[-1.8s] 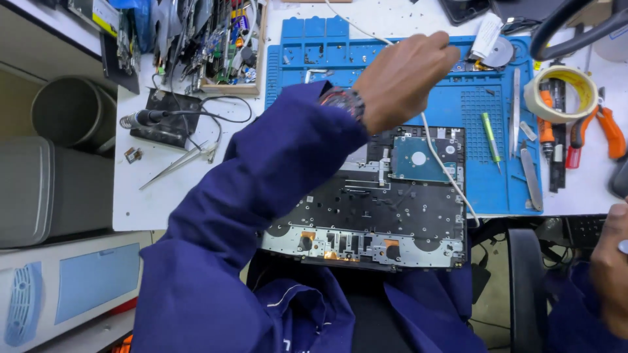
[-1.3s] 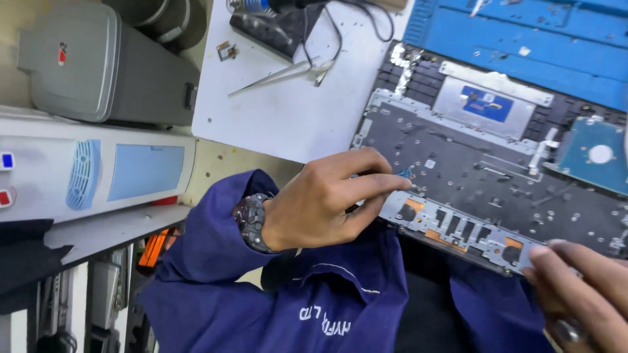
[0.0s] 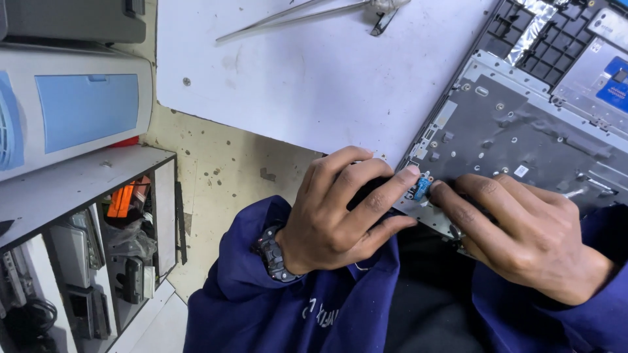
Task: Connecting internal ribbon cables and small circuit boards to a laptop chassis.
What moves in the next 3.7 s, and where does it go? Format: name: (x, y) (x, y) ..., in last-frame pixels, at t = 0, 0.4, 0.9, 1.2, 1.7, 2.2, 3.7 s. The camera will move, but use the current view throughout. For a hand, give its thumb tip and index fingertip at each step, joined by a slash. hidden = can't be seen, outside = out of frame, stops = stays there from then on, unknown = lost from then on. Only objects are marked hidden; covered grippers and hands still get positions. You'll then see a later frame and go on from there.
small blue circuit board: (422, 187) (431, 219) (418, 197) (416, 202) (416, 207) (420, 185) (420, 201)
silver precision screwdriver: (525, 208) (486, 256) (534, 235) (492, 251) (484, 251) (481, 237) (488, 243)
left hand: (422, 215)/(412, 170) (424, 218)/(424, 203) (413, 204)/(406, 199) (413, 204)/(399, 202) (402, 202)/(416, 183) (385, 187)/(405, 176) (398, 196)/(404, 162)
right hand: (451, 205)/(436, 187) (458, 215)/(449, 214) (458, 231)/(440, 209) (433, 232)/(436, 218) (436, 232)/(436, 215) (431, 207)/(439, 198) (415, 218)/(438, 201)

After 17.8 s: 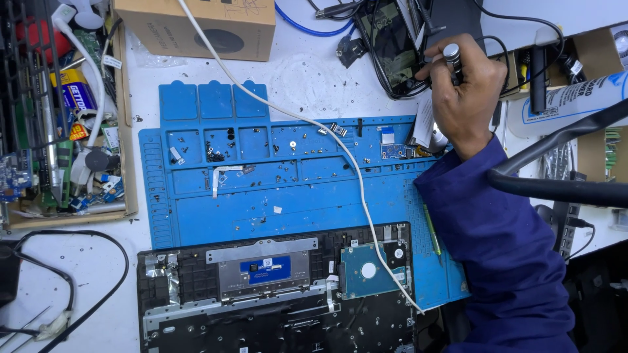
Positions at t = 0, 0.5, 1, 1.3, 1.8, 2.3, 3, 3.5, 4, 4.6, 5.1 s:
silver precision screwdriver: (454, 64) (387, 251) outside outside outside outside outside outside outside outside outside

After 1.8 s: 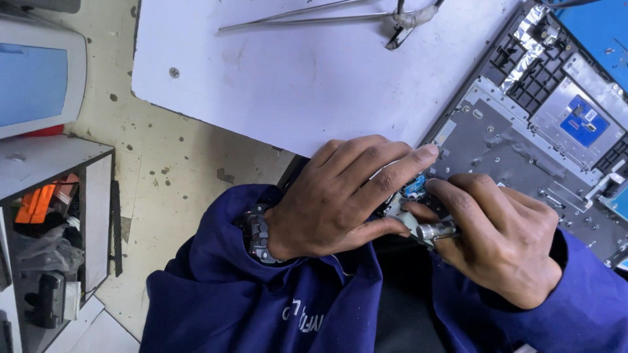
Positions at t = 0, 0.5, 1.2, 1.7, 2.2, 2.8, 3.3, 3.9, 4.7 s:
small blue circuit board: (415, 186) (441, 186) (445, 179) (448, 175) (433, 161) (432, 170) (430, 189) (427, 171) (423, 159)
silver precision screwdriver: (446, 229) (475, 222) (465, 215) (482, 213) (482, 215) (461, 213) (478, 219) (464, 211) (450, 218)
left hand: (414, 236)/(426, 154) (417, 236)/(423, 153) (412, 232)/(420, 149) (413, 229)/(419, 149) (412, 227)/(419, 148) (416, 223)/(420, 149) (416, 226)/(420, 148) (413, 225)/(419, 148) (418, 229)/(413, 160)
right hand: (439, 209)/(431, 187) (445, 189)/(447, 188) (453, 191)/(442, 164) (461, 199)/(464, 163) (491, 192)/(461, 168) (429, 195)/(450, 175) (452, 197)/(446, 171) (463, 190)/(443, 175) (456, 209)/(438, 176)

